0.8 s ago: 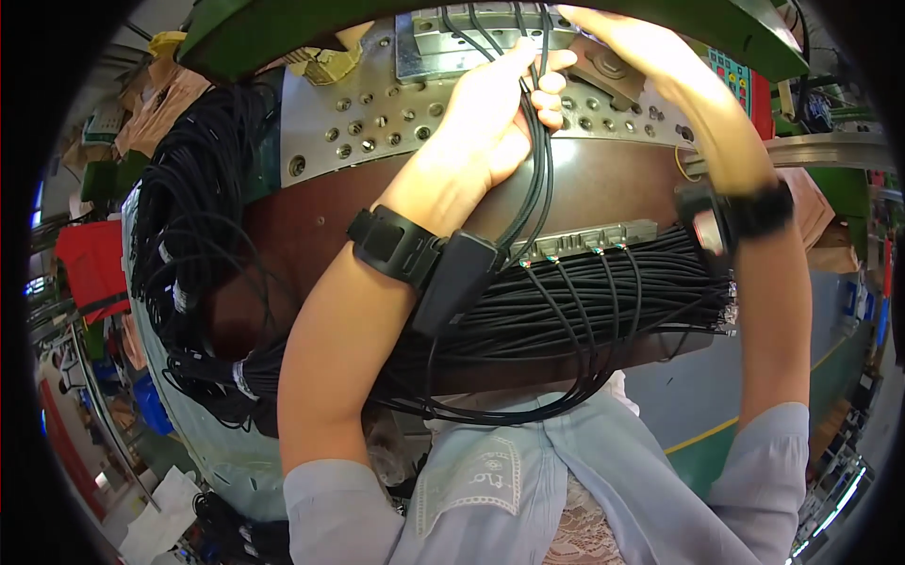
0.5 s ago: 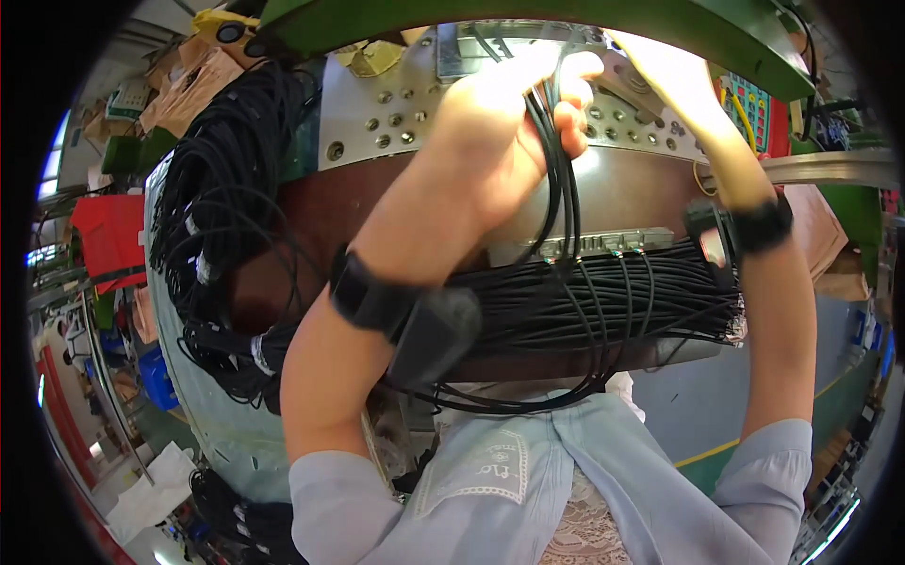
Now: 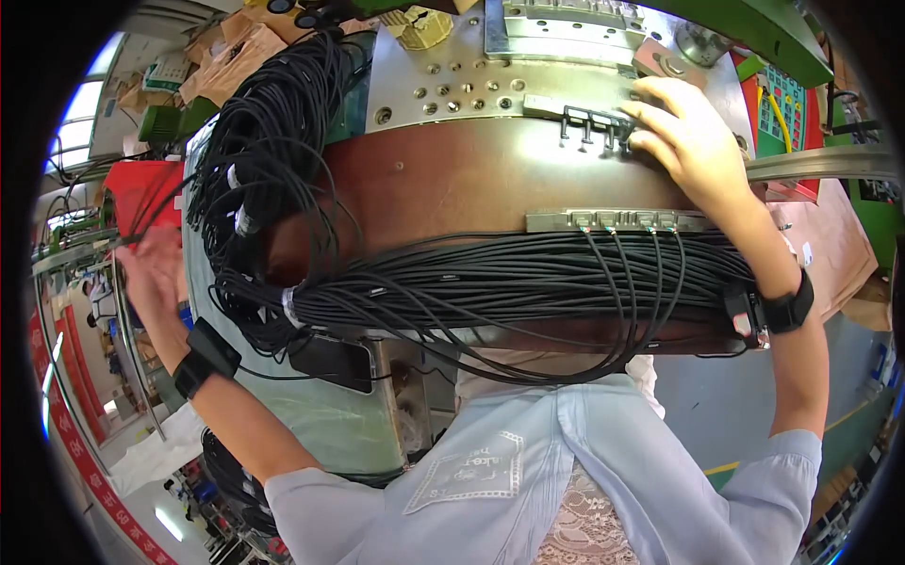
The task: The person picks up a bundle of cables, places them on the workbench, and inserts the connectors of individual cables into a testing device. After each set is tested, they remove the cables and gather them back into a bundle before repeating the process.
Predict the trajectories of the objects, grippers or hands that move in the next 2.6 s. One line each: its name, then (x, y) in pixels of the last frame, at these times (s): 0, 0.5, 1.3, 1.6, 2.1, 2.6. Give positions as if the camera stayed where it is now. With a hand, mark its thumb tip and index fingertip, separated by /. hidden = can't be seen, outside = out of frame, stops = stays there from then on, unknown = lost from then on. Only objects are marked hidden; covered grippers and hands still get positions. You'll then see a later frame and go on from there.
second bunch of four black cables: (636, 307) (584, 182) (581, 176) (589, 172) (591, 174) (583, 181)
metal fixture bar with black plastic prongs: (583, 117) (605, 129) stops
slotted metal connector fixture bar: (615, 222) (549, 72) (573, 36) (580, 27) (577, 21) (566, 27)
left hand: (111, 256)/(133, 228) (628, 188)/(641, 229) (530, 26)/(518, 18) (542, 35)/(556, 9) (524, 35)/(515, 17) (432, 358)/(434, 340)
right hand: (640, 135)/(633, 110) (605, 85)/(591, 62) (610, 39)/(613, 25) (605, 15)/outside (622, 47)/(625, 42) (701, 359)/(716, 335)

